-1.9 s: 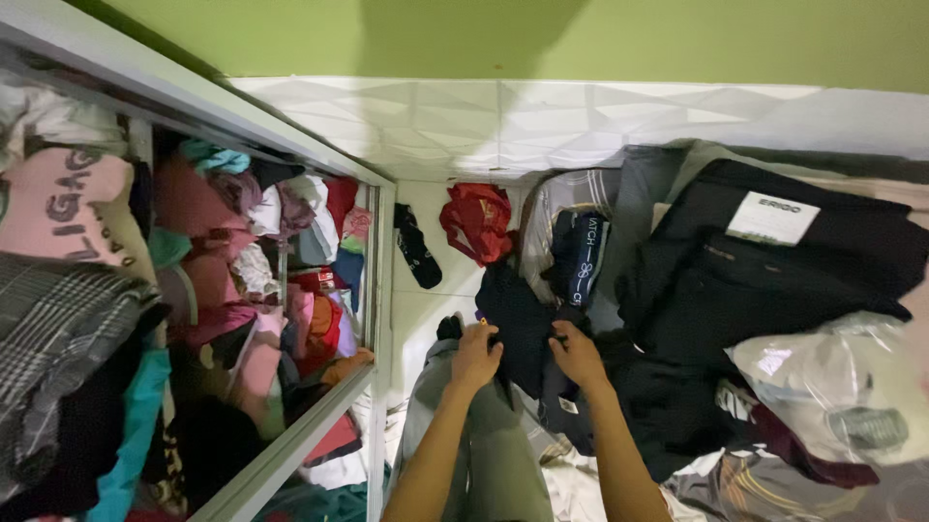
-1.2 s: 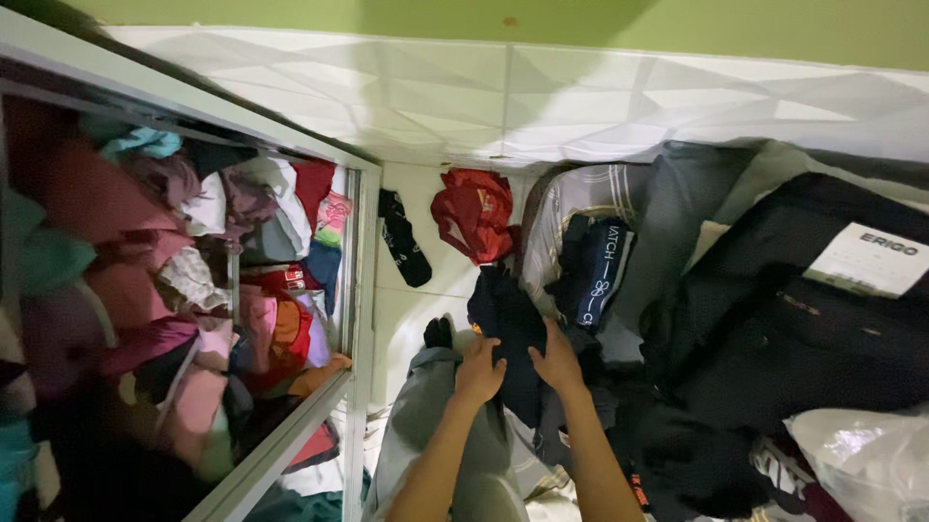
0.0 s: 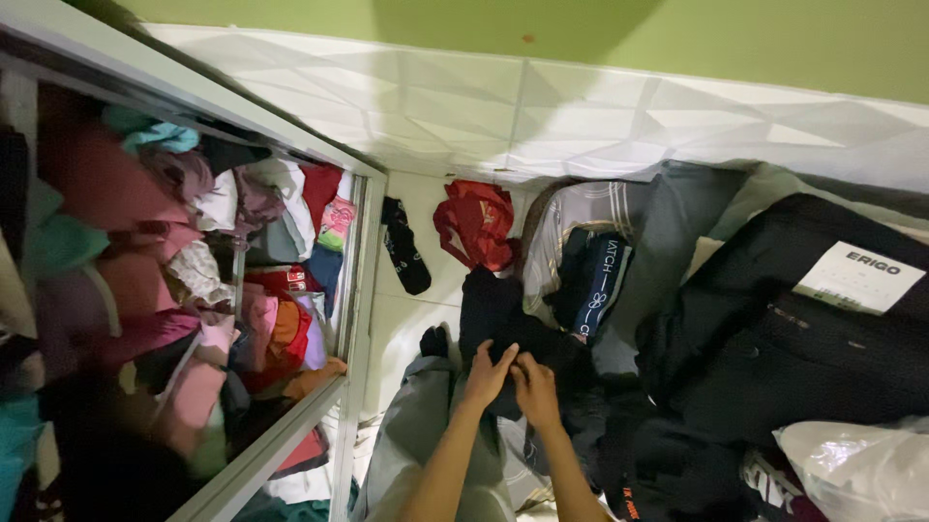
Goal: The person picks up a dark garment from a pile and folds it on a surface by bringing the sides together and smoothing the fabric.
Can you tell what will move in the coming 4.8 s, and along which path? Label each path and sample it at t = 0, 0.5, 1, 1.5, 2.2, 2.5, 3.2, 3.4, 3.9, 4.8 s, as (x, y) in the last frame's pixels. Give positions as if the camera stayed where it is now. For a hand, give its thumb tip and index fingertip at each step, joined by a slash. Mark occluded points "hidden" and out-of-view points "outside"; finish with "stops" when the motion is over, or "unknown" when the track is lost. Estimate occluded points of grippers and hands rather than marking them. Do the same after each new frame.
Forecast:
black garment with white inner label: (508, 326) (514, 325) (519, 328) (548, 347) (559, 419) (575, 430) (628, 498) outside outside (720, 484)
left hand: (513, 346)/(487, 339) (505, 343)/(489, 336) (528, 356)/(508, 336) (532, 371)/(544, 321) (619, 360)/(620, 344) (627, 385)/(653, 313) (713, 429)/(654, 394) outside/(779, 489) (737, 512)/(671, 390) (671, 342)/(694, 276)
right hand: (513, 367)/(518, 363) (527, 360)/(532, 355) (542, 368)/(546, 362) (566, 383)/(571, 374) (636, 419)/(642, 404) (667, 424)/(676, 408) (777, 488)/(799, 460) outside/(787, 480) (909, 459)/(923, 454) outside

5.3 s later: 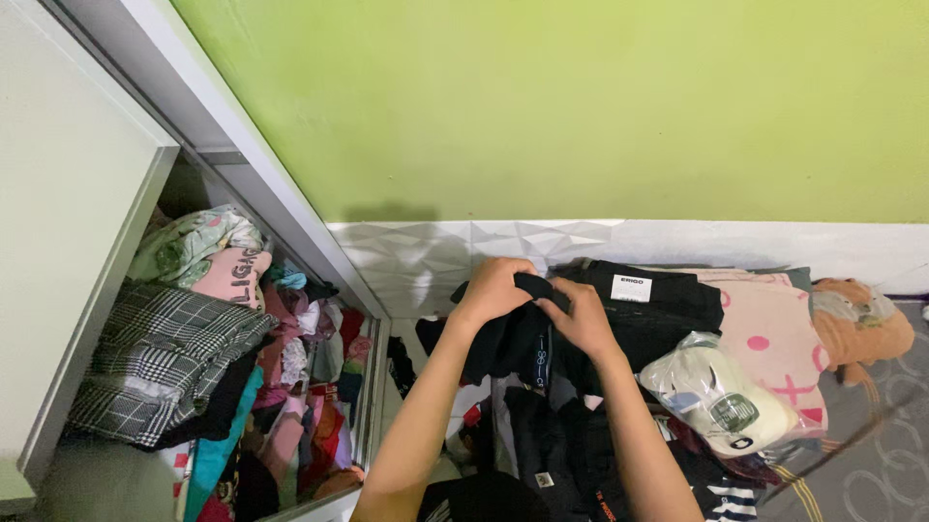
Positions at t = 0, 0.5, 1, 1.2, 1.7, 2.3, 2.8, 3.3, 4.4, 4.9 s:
black garment with white inner label: (511, 331) (542, 327) (567, 315) (572, 312) (562, 302) (541, 282) (530, 288) (512, 306) (537, 307) (551, 308)
left hand: (533, 294)/(536, 275) (543, 313)/(527, 267) (553, 335)/(524, 296) (567, 340)/(534, 297) (517, 306)/(507, 290) (490, 263)/(491, 265) (514, 248)/(515, 252) (530, 271)/(525, 274) (495, 280)/(492, 268) (479, 265)/(479, 260)
right hand: (537, 303)/(542, 284) (573, 282)/(577, 270) (599, 275)/(603, 271) (601, 275)/(604, 271) (603, 263)/(607, 258) (612, 241)/(619, 236) (597, 251)/(619, 221) (537, 285)/(524, 254) (574, 267)/(584, 270) (607, 259)/(618, 263)

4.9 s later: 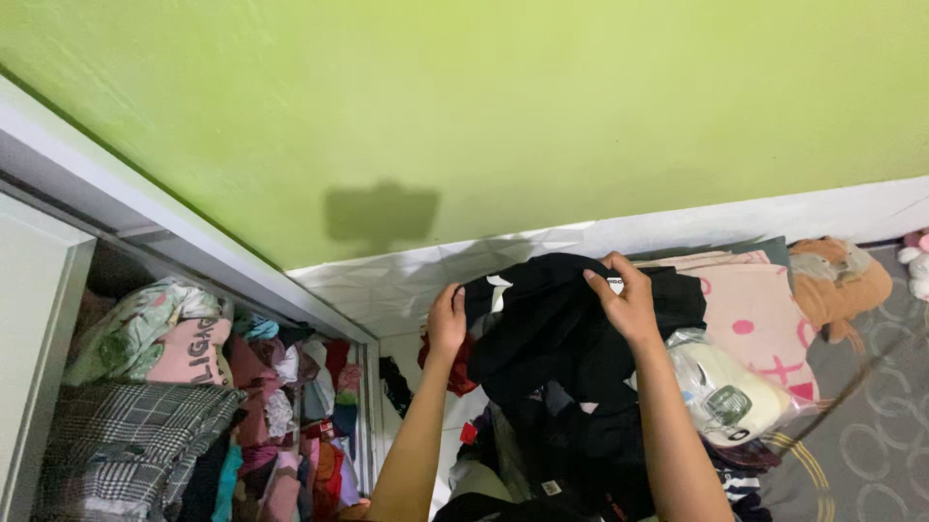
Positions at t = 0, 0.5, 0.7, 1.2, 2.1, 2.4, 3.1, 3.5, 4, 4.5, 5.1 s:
black garment with white inner label: (539, 326) (544, 318) (543, 320) (550, 325) (563, 337) (560, 335) (543, 321) (551, 331) (548, 330) (546, 319) (556, 336)
left hand: (459, 289)/(459, 282) (454, 264)/(456, 269) (450, 264)/(451, 272) (482, 259)/(477, 258) (578, 292)/(551, 279) (564, 310)/(544, 278) (500, 278)/(493, 274) (535, 282)/(528, 272) (542, 298)/(537, 284) (508, 283)/(493, 270) (545, 290)/(544, 284)
right hand: (587, 272)/(599, 274) (610, 265)/(619, 260) (613, 260)/(621, 255) (622, 260)/(620, 250) (564, 296)/(568, 280) (564, 289)/(573, 278) (588, 275)/(602, 263) (569, 291)/(581, 256) (577, 287)/(569, 276) (591, 275)/(591, 263) (553, 295)/(556, 274)

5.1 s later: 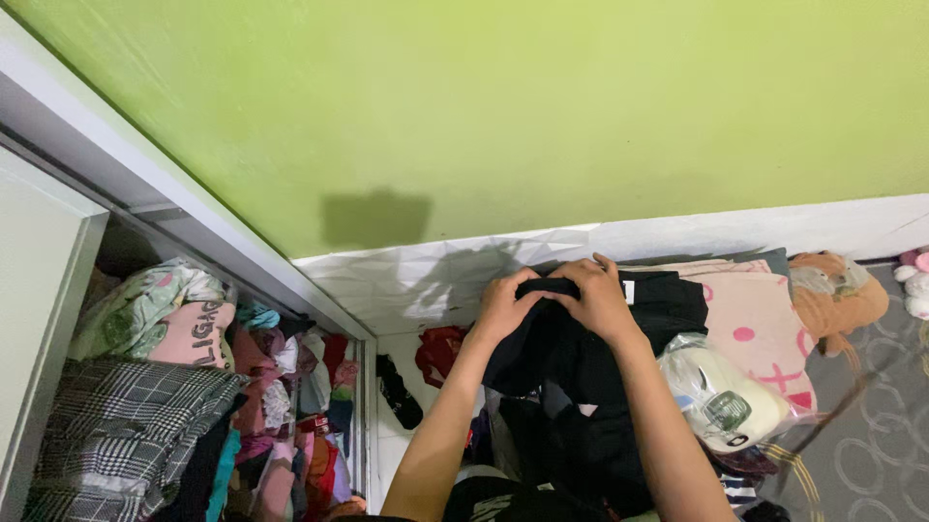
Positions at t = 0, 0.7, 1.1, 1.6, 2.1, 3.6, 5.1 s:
black garment with white inner label: (549, 336) (555, 330) (564, 319) (559, 306) (559, 312) (542, 316) (487, 295)
left hand: (541, 291)/(540, 285) (550, 328)/(541, 314) (533, 333)/(533, 323) (507, 295)/(511, 288) (514, 288)/(516, 288) (489, 286)/(479, 306) (412, 257)/(408, 264)
right hand: (548, 296)/(553, 275) (581, 275)/(580, 263) (614, 253)/(625, 249) (629, 254)/(639, 244) (623, 269)/(630, 252) (628, 261)/(625, 253) (576, 235)/(570, 237)

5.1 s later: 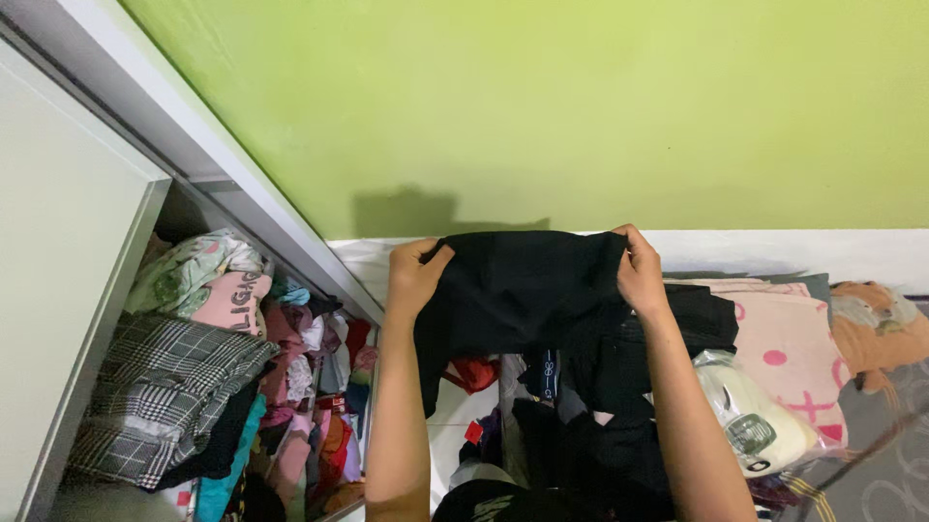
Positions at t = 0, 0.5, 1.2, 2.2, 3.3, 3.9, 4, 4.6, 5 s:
black garment with white inner label: (520, 293) (499, 298) (525, 289) (531, 283) (599, 247) (683, 228) (699, 226) (707, 257) (678, 312)
left hand: (451, 248)/(446, 254) (434, 261)/(431, 272) (467, 253)/(457, 262) (487, 247)/(477, 259) (540, 230)/(553, 205) (629, 205)/(646, 183) (644, 200)/(662, 180) (647, 227)/(664, 208) (623, 288)/(632, 271)
right hand: (614, 242)/(607, 244) (595, 243)/(588, 246) (638, 230)/(629, 234) (634, 269)/(633, 253) (703, 233)/(723, 170) (769, 227)/(841, 167) (784, 222)/(861, 164) (808, 262)/(854, 208) (787, 299)/(791, 287)

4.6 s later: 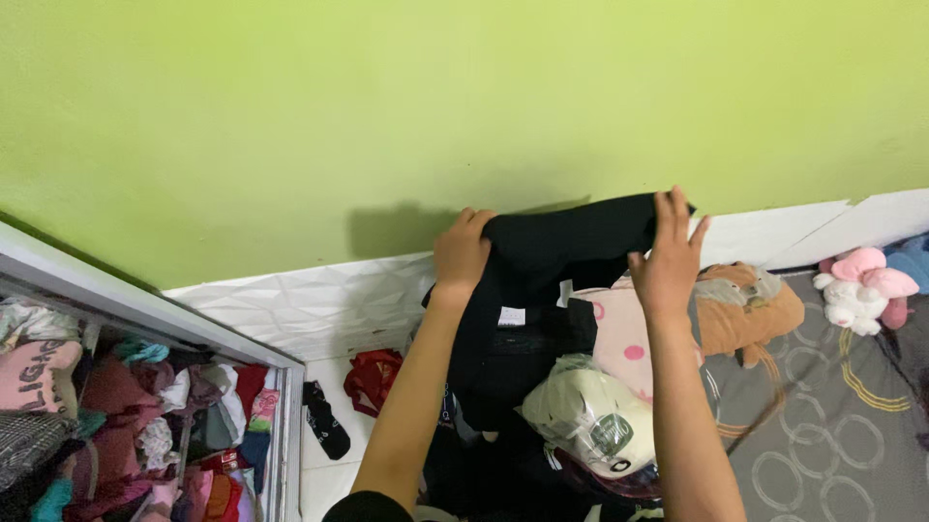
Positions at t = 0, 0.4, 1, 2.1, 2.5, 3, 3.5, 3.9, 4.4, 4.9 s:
black garment with white inner label: (540, 264) (529, 322) (522, 334) stops
left hand: (482, 239)/(494, 217) (476, 304)/(482, 284) (479, 384)/(478, 372) (478, 366)/(475, 372) (476, 361)/(475, 352) (476, 350)/(475, 341) (495, 395)/(474, 375) (484, 386)/(463, 367) (478, 395)/(461, 363) (479, 358)/(472, 355)
right hand: (633, 257)/(658, 200) (630, 294)/(630, 282) (602, 367)/(607, 362) (626, 349)/(613, 347) (616, 400)/(604, 372) (613, 359)/(616, 358) (606, 361)/(623, 354) (612, 361)/(632, 351) (645, 333)/(656, 330) (625, 344)/(664, 332)

